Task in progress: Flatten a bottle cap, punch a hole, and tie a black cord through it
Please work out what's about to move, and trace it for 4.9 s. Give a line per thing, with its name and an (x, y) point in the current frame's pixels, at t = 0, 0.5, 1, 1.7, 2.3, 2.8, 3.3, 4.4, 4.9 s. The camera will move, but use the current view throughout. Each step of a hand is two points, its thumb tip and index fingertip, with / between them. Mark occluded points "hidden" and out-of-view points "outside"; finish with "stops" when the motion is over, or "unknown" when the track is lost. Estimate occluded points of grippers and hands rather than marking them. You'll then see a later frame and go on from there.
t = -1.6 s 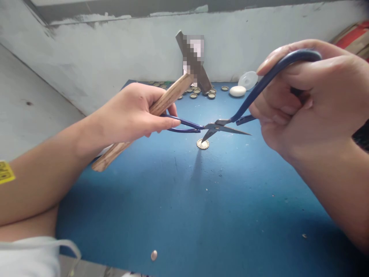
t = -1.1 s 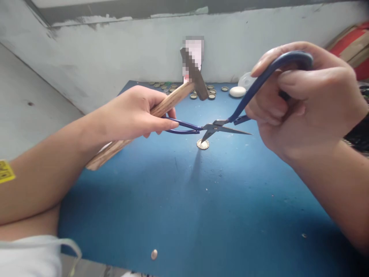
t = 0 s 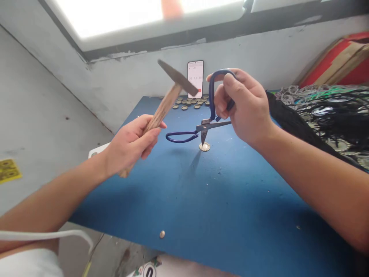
wooden-handled hammer: (156, 122) (156, 125) (157, 127) (161, 142) (146, 118) (165, 141) (159, 132) hidden hidden
blue-handled scissors: (205, 127) (205, 128) (206, 128) (206, 130) (206, 128) (208, 128) (206, 129) hidden (198, 110)
flattened metal bottle cap: (205, 146) (205, 146) (205, 146) (205, 146) (205, 146) (205, 146) (205, 146) hidden (225, 97)
left hand: (162, 132)/(165, 128) (167, 135)/(171, 130) (168, 136)/(168, 137) (170, 140)/(166, 144) (166, 138)/(162, 141) (169, 141)/(168, 142) (167, 134)/(166, 135) unknown
right hand: (221, 73)/(213, 82) (230, 61)/(210, 87) (226, 66)/(211, 88) (222, 71)/(209, 91) (219, 75)/(207, 90) (219, 75)/(207, 91) (220, 74)/(206, 89) (179, 156)/(176, 147) (220, 104)/(227, 112)

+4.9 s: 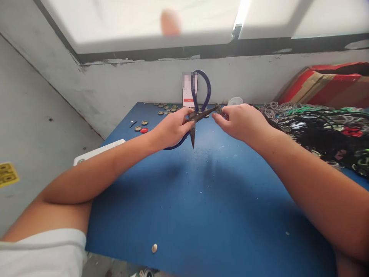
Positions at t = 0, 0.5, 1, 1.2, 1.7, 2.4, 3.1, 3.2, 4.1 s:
blue-handled scissors: (194, 119) (192, 125) (191, 123) (191, 120) (188, 119) (188, 128) (195, 145) (197, 144) (186, 117)
flattened metal bottle cap: (219, 109) (215, 119) (215, 117) (213, 117) (211, 118) (211, 119) (222, 122) (224, 118) (213, 115)
left hand: (194, 123)/(197, 117) (191, 129)/(193, 122) (189, 126)/(191, 118) (190, 123)/(188, 116) (193, 122)/(185, 114) (197, 119)/(189, 129) (212, 129)/(202, 146) (214, 127)/(204, 146) (191, 120)/(185, 112)
right hand: (214, 115)/(220, 123) (214, 122)/(215, 132) (215, 120)/(215, 131) (212, 121)/(212, 131) (208, 123)/(210, 130) (210, 123)/(211, 128) (216, 123)/(215, 123) (217, 120)/(217, 117) (209, 118)/(211, 131)

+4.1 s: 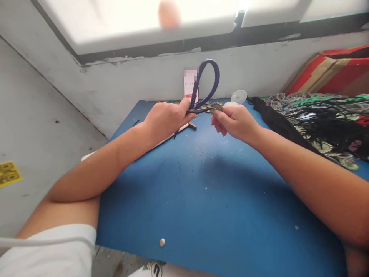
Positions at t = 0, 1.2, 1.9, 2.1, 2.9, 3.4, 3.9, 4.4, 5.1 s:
blue-handled scissors: (188, 112) (187, 117) (191, 124) (193, 132) (185, 113) (186, 113) (190, 124) (187, 125) (180, 110)
flattened metal bottle cap: (217, 109) (209, 118) (217, 112) (224, 112) (216, 106) (214, 109) (219, 112) (215, 112) (210, 111)
left hand: (194, 116)/(188, 107) (194, 119)/(185, 116) (207, 113)/(191, 128) (213, 114)/(194, 133) (198, 110)/(185, 111) (201, 111)/(187, 113) (209, 109)/(190, 129) (206, 98)/(193, 125) (193, 108)/(181, 110)
right hand: (212, 112)/(215, 126) (201, 127)/(207, 130) (213, 115)/(213, 121) (216, 113)/(216, 117) (214, 111)/(216, 125) (210, 112)/(210, 125) (211, 116)/(213, 124) unknown

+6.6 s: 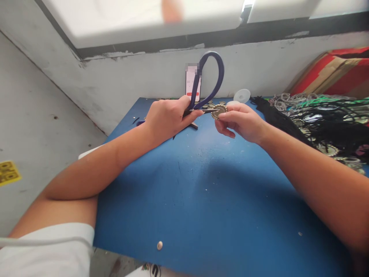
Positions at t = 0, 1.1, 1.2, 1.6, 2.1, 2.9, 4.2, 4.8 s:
blue-handled scissors: (187, 112) (189, 113) (188, 114) (190, 123) stops
flattened metal bottle cap: (219, 112) (213, 114) (214, 115) (208, 120) (207, 123) (205, 124) (206, 124) (210, 117)
left hand: (201, 112)/(191, 110) (205, 118)/(198, 119) (202, 122)/(200, 120) (205, 123)/(205, 124) (205, 123)/(204, 124) (202, 126)/(202, 126) (205, 125)/(203, 126) (204, 123)/(200, 125)
right hand: (214, 118)/(223, 127) (211, 118)/(215, 130) (210, 121)/(216, 130) (208, 128)/(217, 134) (210, 128)/(212, 137) (207, 130)/(211, 137) (209, 130)/(210, 138) (210, 123)/(207, 136)

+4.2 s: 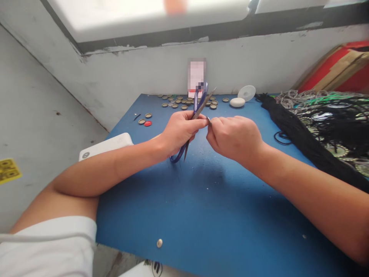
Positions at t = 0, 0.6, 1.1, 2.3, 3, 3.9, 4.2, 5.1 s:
blue-handled scissors: (192, 121) (191, 120) (196, 119) (204, 127) (205, 127) (205, 127) stops
flattened metal bottle cap: (209, 122) (213, 114) (208, 155) (202, 154) stops
left hand: (207, 122)/(206, 124) (206, 120)/(203, 122) (206, 114)/(203, 118) (213, 129)/(210, 128) (214, 128)/(212, 128) (214, 130)/(213, 129) (213, 131)/(213, 130) (213, 133)/(209, 129)
right hand: (212, 128)/(213, 135) (213, 120)/(210, 133) (210, 156)/(223, 157) (204, 157)/(209, 153) stops

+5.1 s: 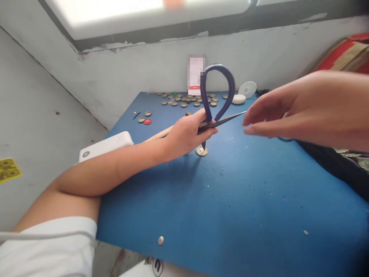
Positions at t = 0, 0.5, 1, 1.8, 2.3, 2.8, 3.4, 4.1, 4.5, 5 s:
wooden-handled hammer: (163, 133) (163, 133) (163, 133) (163, 133) (163, 133) (163, 133) (169, 130) (154, 135) (143, 138) (143, 131)
blue-handled scissors: (205, 127) (205, 126) (206, 129) (208, 128) (211, 130) (212, 131) (215, 130) (215, 136) stops
left hand: (214, 131)/(211, 127) (215, 133)/(209, 127) (214, 135)/(210, 129) (210, 135)/(215, 128) (209, 136)/(211, 132) (209, 137)/(209, 135) (166, 138)/(160, 137) (142, 159)/(146, 160) (142, 170)/(141, 174) (145, 171)/(141, 176)

